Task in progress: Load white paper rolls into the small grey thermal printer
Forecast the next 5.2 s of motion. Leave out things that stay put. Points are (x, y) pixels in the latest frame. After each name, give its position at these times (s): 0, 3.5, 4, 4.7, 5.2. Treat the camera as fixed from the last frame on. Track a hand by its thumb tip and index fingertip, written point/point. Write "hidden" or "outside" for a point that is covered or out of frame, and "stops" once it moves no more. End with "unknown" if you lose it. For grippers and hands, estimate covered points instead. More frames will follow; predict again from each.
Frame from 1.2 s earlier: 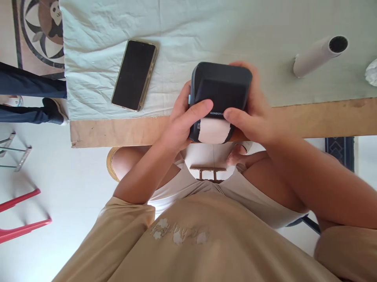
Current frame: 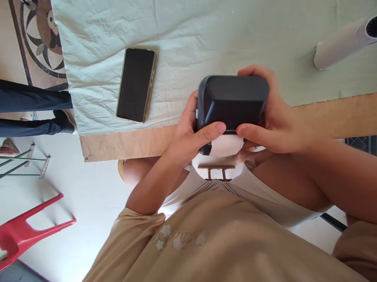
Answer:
small grey thermal printer: (231, 110) (227, 107) (228, 112) (229, 119) (233, 97)
thick white paper roll with small core: (227, 145) (284, 78) stops
thin white paper roll with wide black core: (346, 43) (343, 49) (309, 66) (246, 100) (235, 123)
left hand: (226, 101)/(209, 92) (206, 95)/(219, 97) unknown
right hand: (226, 137)/(231, 81) (310, 64)/(340, 20) unknown

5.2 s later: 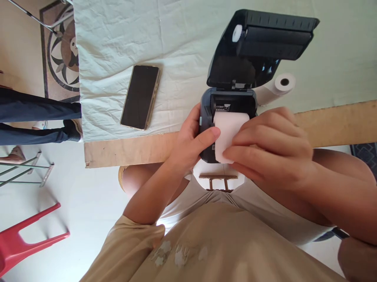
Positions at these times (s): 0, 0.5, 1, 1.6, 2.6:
small grey thermal printer: (229, 106) (233, 108) (233, 122) stops
thin white paper roll with wide black core: (231, 129) (234, 131) (236, 153) (233, 155) (233, 155)
left hand: (226, 114)/(217, 109) (241, 141)/(219, 106) (226, 153)/(218, 105) (223, 135)/(220, 110) (234, 132)/(219, 109)

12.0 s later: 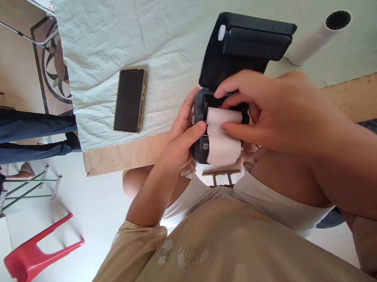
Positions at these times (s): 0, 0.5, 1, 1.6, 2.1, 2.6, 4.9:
small grey thermal printer: (220, 108) (220, 115) (220, 116) (219, 116) (220, 117) (221, 115) (223, 118)
thick white paper roll with small core: (224, 125) (329, 36) (268, 74) (271, 71) stops
thin white paper roll with wide black core: (318, 38) (318, 38) (318, 38) (314, 33) (344, 31) hidden (227, 150)
left hand: (206, 121)/(205, 90) (206, 115)/(203, 89) (197, 115)/(203, 89) (198, 119)/(199, 90) (198, 116)/(201, 89) (199, 116)/(203, 91) (215, 150)/(199, 84)
right hand: (227, 124)/(215, 104) (283, 56)/(298, 47) (248, 94)/(258, 65) (297, 57)/(306, 19) (299, 47)/(306, 38) unknown

